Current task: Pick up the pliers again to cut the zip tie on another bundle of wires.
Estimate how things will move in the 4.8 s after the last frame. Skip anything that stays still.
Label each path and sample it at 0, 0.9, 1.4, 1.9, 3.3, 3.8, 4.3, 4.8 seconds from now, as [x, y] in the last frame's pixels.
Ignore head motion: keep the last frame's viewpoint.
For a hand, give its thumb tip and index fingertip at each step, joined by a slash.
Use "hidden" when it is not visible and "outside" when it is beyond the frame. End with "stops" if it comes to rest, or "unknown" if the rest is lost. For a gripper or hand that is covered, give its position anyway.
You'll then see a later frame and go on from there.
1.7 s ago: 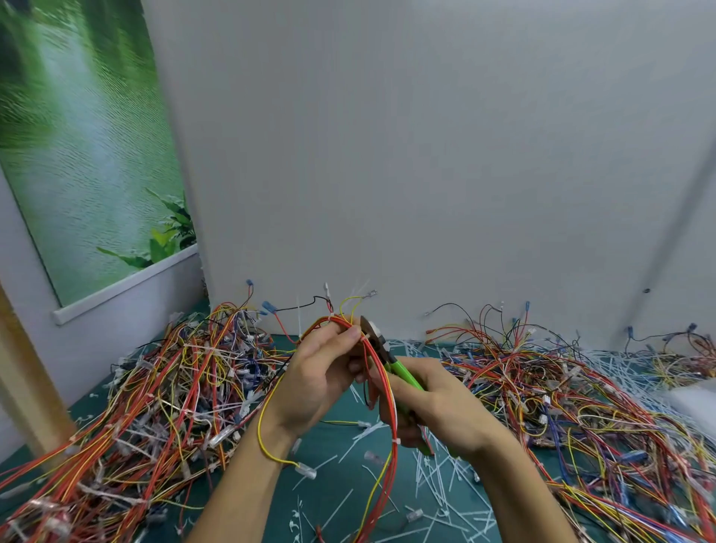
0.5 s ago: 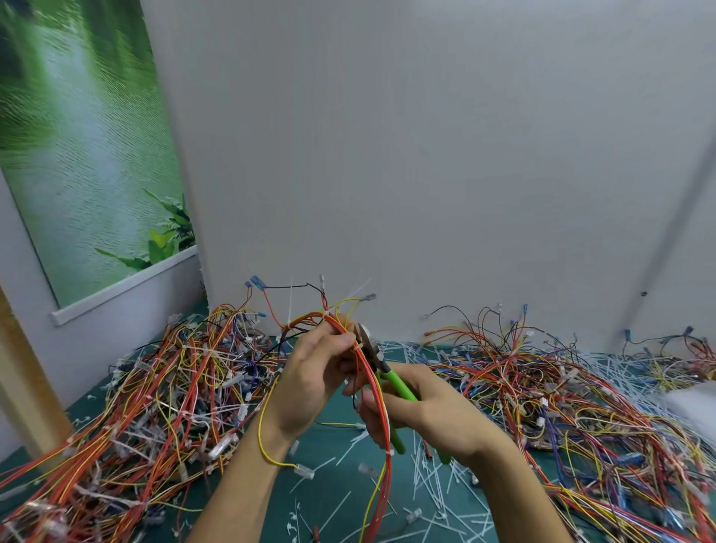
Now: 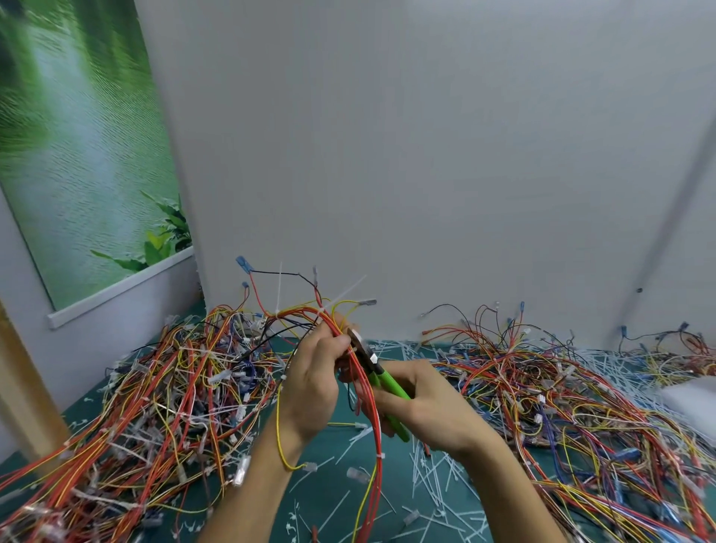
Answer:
right hand: [359, 390]/[364, 409] [347, 386]/[357, 408] [348, 385]/[367, 406] [352, 383]/[369, 409] [355, 376]/[378, 411] [357, 378]/[383, 411] [361, 381]/[388, 412] [360, 384]/[384, 417]

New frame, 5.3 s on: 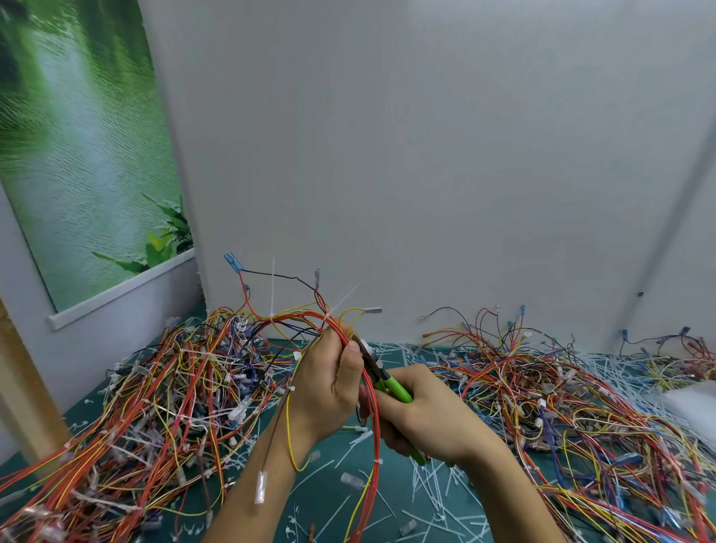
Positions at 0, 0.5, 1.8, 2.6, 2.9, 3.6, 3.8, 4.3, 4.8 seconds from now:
green-handled cutting pliers: [388, 383] [391, 383] [395, 394] [394, 389] [395, 388] [394, 388] [397, 386] [394, 386] [424, 361]
red and yellow wire bundle: [356, 359] [357, 359] [342, 348] [350, 354] [353, 355] [349, 355] [347, 356] stops
left hand: [355, 337]/[356, 347] [356, 339]/[356, 350] [316, 309]/[345, 328] [335, 315]/[357, 344] [338, 319]/[358, 344] [333, 327]/[362, 332] [334, 325]/[365, 340] [326, 328]/[358, 329] [332, 316]/[361, 352]
right hand: [358, 387]/[380, 423] [357, 387]/[381, 423] [363, 404]/[357, 421] [363, 391]/[370, 421] [363, 390]/[368, 421] [362, 392]/[371, 420] [368, 387]/[381, 419] [359, 388]/[375, 422] [384, 359]/[408, 400]

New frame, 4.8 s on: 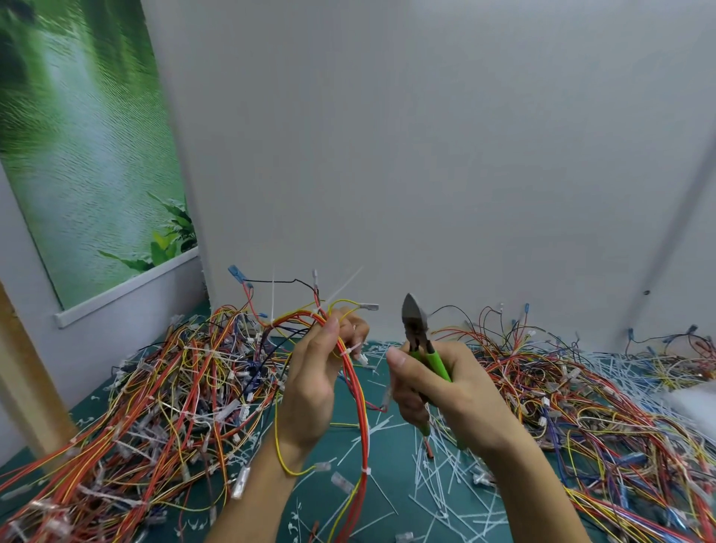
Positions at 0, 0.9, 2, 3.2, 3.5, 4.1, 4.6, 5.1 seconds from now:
green-handled cutting pliers: [426, 358] [401, 391] [418, 347] [423, 344] [426, 342] [448, 349] [400, 374] [403, 379]
red and yellow wire bundle: [343, 354] [351, 355] [371, 348] [383, 345] [386, 345] [377, 336] [350, 345] [350, 345]
left hand: [334, 313]/[363, 349] [335, 325]/[366, 345] [360, 323]/[378, 353] [399, 352]/[399, 351] [401, 352]/[404, 350] [366, 323]/[376, 324] [339, 319]/[361, 333] [332, 324]/[362, 327]
right hand: [386, 357]/[410, 397] [369, 387]/[388, 430] [376, 364]/[376, 359] [398, 337]/[403, 371] [401, 334]/[401, 364] [414, 351]/[404, 344] [407, 401]/[365, 395] [402, 407]/[369, 402]

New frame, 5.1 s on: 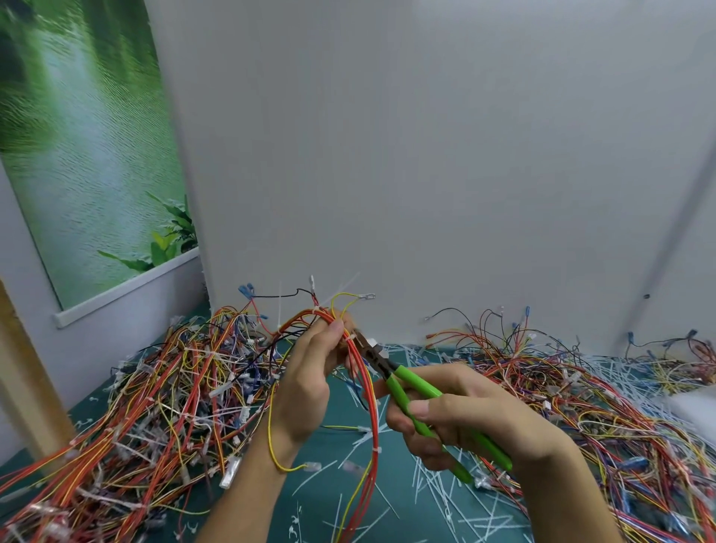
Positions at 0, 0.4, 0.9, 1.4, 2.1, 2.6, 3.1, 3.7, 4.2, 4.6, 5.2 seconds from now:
green-handled cutting pliers: [406, 383] [400, 382] [395, 382] [393, 374] [397, 380] [392, 386] [465, 324] [446, 332] [473, 327] [471, 331] [473, 335]
red and yellow wire bundle: [352, 348] [356, 352] [355, 350] [358, 348] [357, 344] [349, 351] [346, 349] [381, 359] [396, 344] [399, 348] [398, 350]
left hand: [334, 326]/[364, 330] [342, 327]/[360, 328] [342, 337]/[358, 322] [343, 331]/[365, 320] [341, 316]/[366, 339] [336, 319]/[347, 348] [352, 343]/[363, 369] [397, 376]/[390, 391] [395, 336]/[408, 329] [399, 343]/[406, 339] [399, 345]/[401, 345]
right hand: [405, 411]/[372, 406] [395, 418]/[385, 416] [386, 418]/[386, 416] [388, 408]/[381, 408] [388, 417]/[362, 400] [380, 412]/[376, 411] [438, 339]/[427, 322] [411, 340]/[415, 327] [429, 330]/[443, 321] [423, 332]/[439, 323] [428, 339]/[443, 333]

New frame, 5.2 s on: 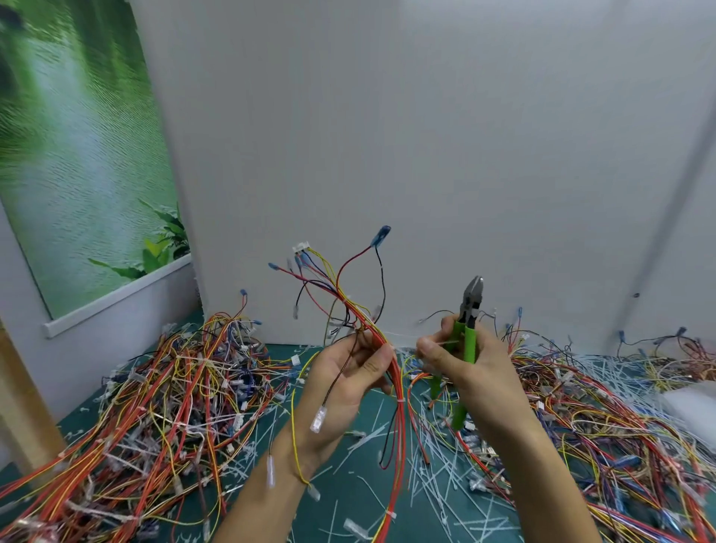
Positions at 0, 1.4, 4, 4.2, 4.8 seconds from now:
green-handled cutting pliers: [464, 337] [393, 378] [414, 398] [410, 401] [415, 398]
red and yellow wire bundle: [390, 354] [360, 346] [364, 353] [364, 357] [368, 361]
left hand: [391, 349]/[393, 349] [348, 318]/[368, 314] [360, 333]/[380, 314] [357, 332]/[380, 316] [368, 347]/[396, 333]
right hand: [420, 342]/[435, 336] [358, 387]/[362, 391] [402, 426]/[372, 428] [399, 431]/[374, 429] [396, 407]/[380, 416]

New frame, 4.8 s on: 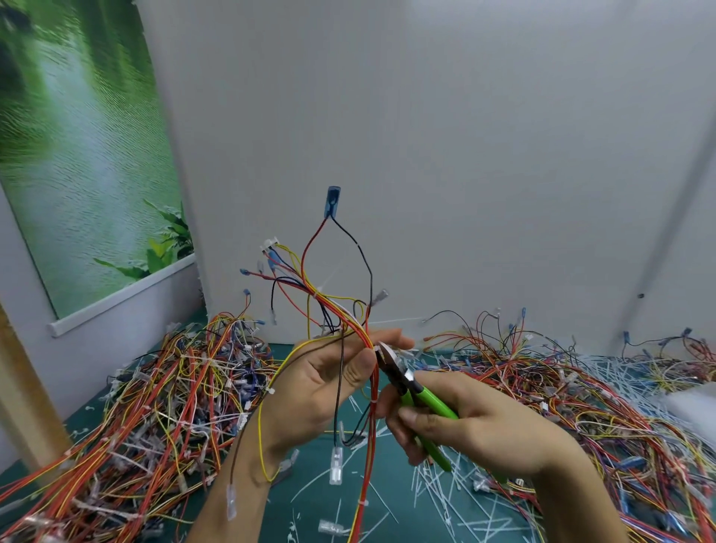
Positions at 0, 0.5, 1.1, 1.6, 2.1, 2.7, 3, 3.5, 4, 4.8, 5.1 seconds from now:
green-handled cutting pliers: [420, 397] [406, 384] [400, 375] [400, 379] [405, 384] [407, 384] [403, 381] stops
left hand: [373, 347]/[400, 332] [368, 348]/[375, 331] [364, 331]/[362, 331] [362, 353]/[369, 342] [371, 355]/[376, 343] [370, 350]/[379, 336] [367, 348]/[374, 334] [367, 349]/[376, 341] stops
right hand: [400, 407]/[384, 416] [375, 390]/[397, 417] [373, 379]/[392, 403] [380, 388]/[384, 402] [373, 396]/[389, 412] [378, 395]/[390, 409] [375, 393]/[387, 405] [374, 392]/[390, 404] [374, 390]/[383, 402] [373, 385]/[390, 406] [375, 385]/[385, 401]

